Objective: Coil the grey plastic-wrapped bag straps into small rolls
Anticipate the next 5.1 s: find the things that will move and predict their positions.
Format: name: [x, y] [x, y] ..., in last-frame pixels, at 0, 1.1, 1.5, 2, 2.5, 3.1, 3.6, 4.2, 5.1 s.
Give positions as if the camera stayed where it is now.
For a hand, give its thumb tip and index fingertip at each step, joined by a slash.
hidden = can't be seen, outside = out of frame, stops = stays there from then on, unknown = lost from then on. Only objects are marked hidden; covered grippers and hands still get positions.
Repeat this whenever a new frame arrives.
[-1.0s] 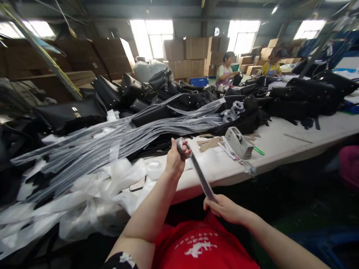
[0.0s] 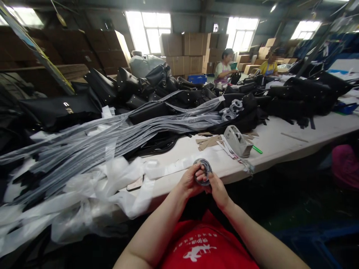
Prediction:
grey plastic-wrapped strap: [203, 172] [206, 187] [206, 222] [201, 219] stops
white paper strip: hidden hidden hidden [225, 143] [200, 167] [200, 165] [201, 156] [216, 209] [213, 212]
left hand: [201, 162]/[203, 168] [204, 175]/[205, 176] [209, 201]/[211, 210] [205, 199]/[207, 206] [207, 199]/[210, 207] [207, 198]/[210, 205] [206, 199]/[209, 206] [202, 195]/[208, 205] [204, 198]/[207, 207]
right hand: [209, 174]/[203, 178] [207, 187]/[205, 187] [208, 198]/[208, 198] [228, 148]/[227, 149] [207, 169]/[206, 170] [207, 167]/[208, 170] [209, 160]/[208, 160] [218, 209]/[217, 212] [211, 213]/[209, 211]

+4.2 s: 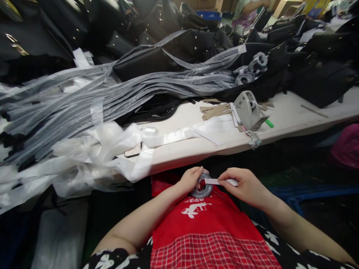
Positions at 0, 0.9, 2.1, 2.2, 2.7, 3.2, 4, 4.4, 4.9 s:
grey plastic-wrapped strap: [202, 186] [202, 187] [202, 190] [201, 191] [198, 192] [201, 194] [200, 164] [203, 160] [204, 166]
white paper strip: [218, 182] [214, 183] [205, 173] [204, 174] [201, 174] [204, 179] [193, 155] [197, 150] [200, 158]
left hand: [204, 166]/[207, 174] [206, 169]/[207, 177] [205, 175]/[203, 179] [204, 173]/[201, 179] [203, 174]/[197, 173] [208, 182]/[202, 177] [194, 151]/[196, 154] [197, 147]/[200, 143] [203, 156]/[204, 153]
right hand: [221, 182]/[218, 184] [212, 184]/[210, 182] [204, 173]/[202, 175] [203, 173]/[203, 176] [202, 172]/[206, 176] [204, 181]/[206, 182] [238, 156]/[233, 151] [241, 155]/[236, 154] [271, 121]/[270, 119]

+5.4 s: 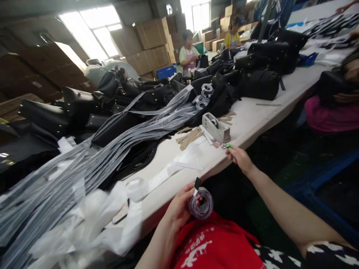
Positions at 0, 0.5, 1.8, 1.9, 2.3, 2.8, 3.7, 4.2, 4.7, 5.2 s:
grey plastic-wrapped strap: [201, 203] [205, 208] [202, 203] [201, 200] [197, 194] [194, 196] [198, 190] [198, 188] [196, 183] [196, 177]
white paper strip: [196, 193] [202, 198] [195, 199] [194, 197] [185, 195] [183, 196] [187, 195] [184, 196] hidden hidden
green-handled snips: [225, 151] [211, 188] [233, 126] [229, 127] stops
left hand: [197, 190]/[197, 186] [204, 195]/[204, 191] [196, 195]/[199, 192] [194, 193]/[196, 189] [185, 194]/[187, 189] [182, 193]/[183, 189] [187, 193]/[187, 189] [184, 193]/[185, 191] [183, 202]/[187, 194] [184, 198]/[189, 190]

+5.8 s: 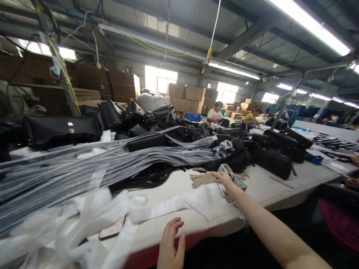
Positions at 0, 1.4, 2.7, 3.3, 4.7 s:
grey plastic-wrapped strap: hidden [142, 159] outside outside [211, 236]
left hand: [182, 233]/[183, 225] [145, 162]/[144, 161] outside outside [204, 223]/[202, 239]
right hand: [213, 170]/[215, 175] [203, 205]/[204, 200] [272, 246]/[271, 243] outside outside/[218, 264]

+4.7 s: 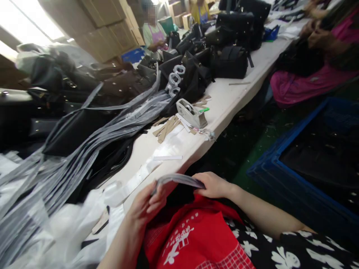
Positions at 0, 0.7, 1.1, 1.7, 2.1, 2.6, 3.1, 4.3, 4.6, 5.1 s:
grey plastic-wrapped strap: [175, 179] [187, 174] [167, 194] [167, 194] [180, 183] [158, 182] [166, 177] [164, 184] [176, 198] [173, 193]
left hand: [159, 180]/[161, 193] [181, 187]/[191, 198] [156, 193]/[168, 180] [158, 192]/[168, 180] [165, 171]/[179, 191] [154, 176]/[160, 176] [147, 169]/[158, 184] [150, 170]/[164, 182] [171, 188]/[175, 177] [164, 185]/[173, 180]
right hand: [194, 193]/[192, 185] [195, 166]/[195, 160] [180, 216]/[188, 227] [185, 217]/[192, 226] [191, 185]/[186, 169] [185, 210]/[187, 217] [191, 181]/[191, 174] [169, 184]/[167, 181] [175, 198]/[181, 195] [174, 194]/[176, 191]

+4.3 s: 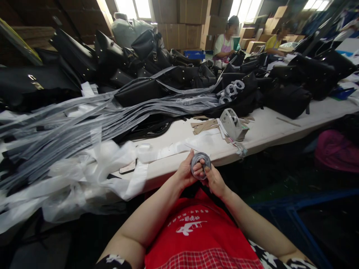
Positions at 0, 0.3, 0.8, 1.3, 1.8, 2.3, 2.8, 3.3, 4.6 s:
grey plastic-wrapped strap: [200, 166] [204, 182] [201, 177] [197, 199] [192, 199] [194, 197] [194, 198] [193, 198] [192, 196]
left hand: [193, 149]/[204, 164] [206, 171]/[209, 166] [199, 166]/[204, 167] [199, 184]/[202, 188] [193, 182]/[196, 187] stops
right hand: [206, 167]/[199, 165] [204, 181]/[205, 183] [202, 178]/[201, 178] [205, 163]/[204, 166] [201, 152]/[201, 152] stops

